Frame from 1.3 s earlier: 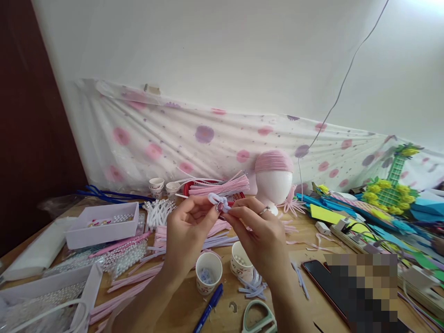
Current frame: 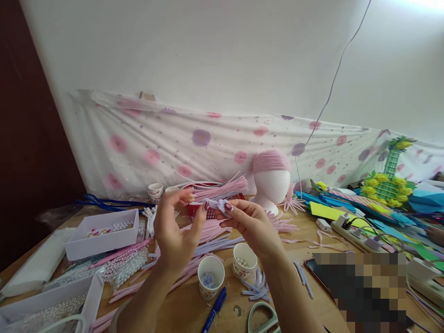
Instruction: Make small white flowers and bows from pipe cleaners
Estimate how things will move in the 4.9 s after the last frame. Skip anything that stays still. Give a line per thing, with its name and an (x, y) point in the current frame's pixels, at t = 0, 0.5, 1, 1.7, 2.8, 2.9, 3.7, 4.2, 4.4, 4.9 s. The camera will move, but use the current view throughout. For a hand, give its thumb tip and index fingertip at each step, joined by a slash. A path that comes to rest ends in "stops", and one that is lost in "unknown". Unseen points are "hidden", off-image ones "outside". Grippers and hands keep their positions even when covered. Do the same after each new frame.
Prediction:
pale lavender pipe cleaner bow: (218, 204) (220, 205) (218, 211) (219, 214) (221, 216) (220, 216) (216, 217) (217, 209) (219, 212) (219, 214)
left hand: (205, 207)/(202, 195) (215, 205)/(212, 200) (212, 215)/(210, 207) (221, 219)/(216, 210) (219, 217)/(220, 214) (219, 216)/(219, 216) (221, 221)/(216, 225) (219, 211)/(217, 214) (218, 213)/(217, 220) (222, 219)/(220, 221)
right hand: (225, 205)/(221, 209) (226, 207)/(224, 207) (221, 216)/(223, 217) (219, 220)/(219, 218) (225, 220)/(246, 215) (224, 222)/(243, 215) (221, 210)/(246, 213) (224, 206)/(239, 205) (231, 206)/(240, 205) (229, 211)/(236, 210)

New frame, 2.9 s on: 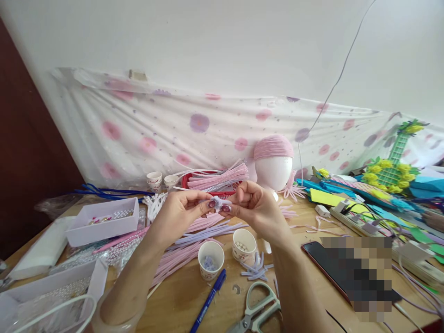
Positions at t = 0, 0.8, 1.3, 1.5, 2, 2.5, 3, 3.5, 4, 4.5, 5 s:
pale lavender pipe cleaner bow: (219, 203) (215, 205) (215, 196) (218, 199) (217, 202) (217, 202) (216, 202) (214, 199) (213, 197) (213, 191) (214, 192)
left hand: (217, 204)/(218, 204) (220, 209)/(215, 213) (217, 198)/(215, 202) (216, 201)/(216, 208) (220, 207)/(218, 209) (215, 202)/(219, 204) (214, 202)/(218, 204) (210, 199)/(213, 200) (214, 199)/(210, 193) (209, 195)/(205, 193) (211, 195)/(205, 192)
right hand: (223, 210)/(243, 202) (219, 197)/(246, 201) (223, 193)/(238, 192) (230, 193)/(239, 192) (227, 199)/(236, 197) (226, 197)/(238, 200) (226, 194)/(233, 198) (211, 197)/(210, 208) (211, 197)/(210, 205) (217, 191)/(213, 205) (217, 194)/(216, 204)

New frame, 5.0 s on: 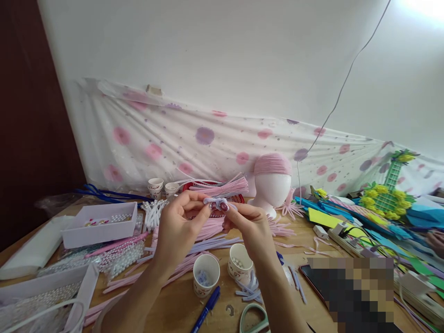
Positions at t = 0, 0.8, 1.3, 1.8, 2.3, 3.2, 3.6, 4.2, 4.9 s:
pale lavender pipe cleaner bow: (217, 203) (219, 208) (221, 209) (219, 206) (215, 199) (224, 213) (224, 210) (225, 212) (226, 213)
left hand: (214, 206)/(208, 202) (211, 207)/(211, 206) (212, 214)/(219, 202) (208, 209)/(218, 201) (208, 196)/(205, 199) (212, 212)/(220, 210) (211, 210)/(219, 210) (219, 208)/(214, 217) (216, 215)/(220, 213)
right hand: (220, 205)/(218, 215) (221, 209)/(218, 214) (221, 208)/(220, 220) (224, 205)/(220, 219) (221, 209)/(215, 199) (227, 210)/(219, 206) (222, 210)/(216, 207) (225, 209)/(220, 210) (225, 211)/(221, 207)

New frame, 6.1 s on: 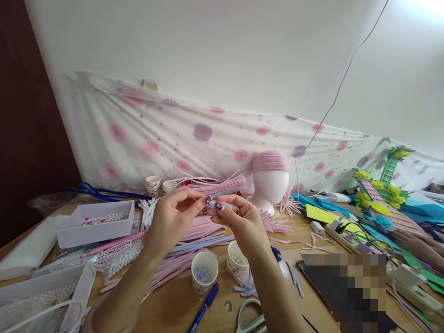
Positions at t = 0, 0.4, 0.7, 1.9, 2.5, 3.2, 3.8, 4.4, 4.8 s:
right hand: (216, 204)/(217, 200) (214, 206)/(215, 204) (214, 205)/(216, 204) (211, 213)/(216, 205) (214, 211)/(218, 205) (225, 208)/(227, 226) (220, 211)/(218, 226) (217, 203)/(216, 203) (220, 204)/(221, 207)

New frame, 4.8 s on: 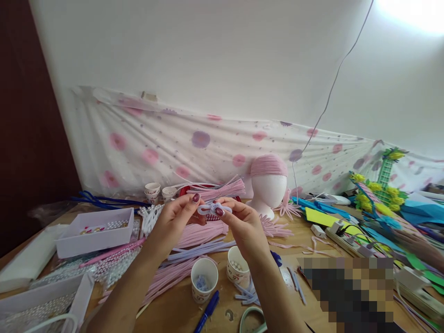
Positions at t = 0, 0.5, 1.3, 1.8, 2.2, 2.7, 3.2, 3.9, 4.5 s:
left hand: (205, 197)/(206, 206) (207, 200)/(208, 206) (210, 211)/(210, 207) (212, 210)/(207, 207) (206, 199)/(203, 205) (206, 201)/(200, 205) (214, 207)/(208, 203) (209, 206)/(204, 203) (210, 206)/(205, 204)
right hand: (217, 208)/(219, 212) (218, 208)/(219, 211) (220, 206)/(218, 210) (214, 208)/(213, 208) (212, 212)/(213, 211) (210, 214)/(214, 213) (212, 209)/(208, 208) (214, 206)/(214, 211) (215, 206)/(213, 209)

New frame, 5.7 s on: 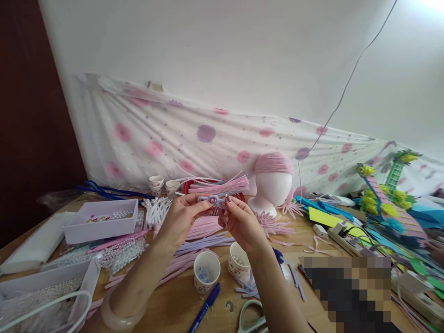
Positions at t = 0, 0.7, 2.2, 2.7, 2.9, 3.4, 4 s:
pale lavender pipe cleaner bow: (216, 200) (213, 199) (217, 209) (216, 204) (216, 204) (220, 206) (220, 214)
left hand: (219, 203)/(214, 199) (217, 202)/(212, 193) (211, 203)/(218, 203) (210, 206)/(214, 200) (209, 206)/(217, 202) (210, 205)/(220, 206) (218, 206)/(215, 203)
right hand: (225, 200)/(225, 208) (221, 198)/(216, 204) (215, 213)/(214, 211) (216, 208)/(216, 209) (215, 208)/(214, 210) (216, 213)/(215, 211) (221, 214)/(216, 218)

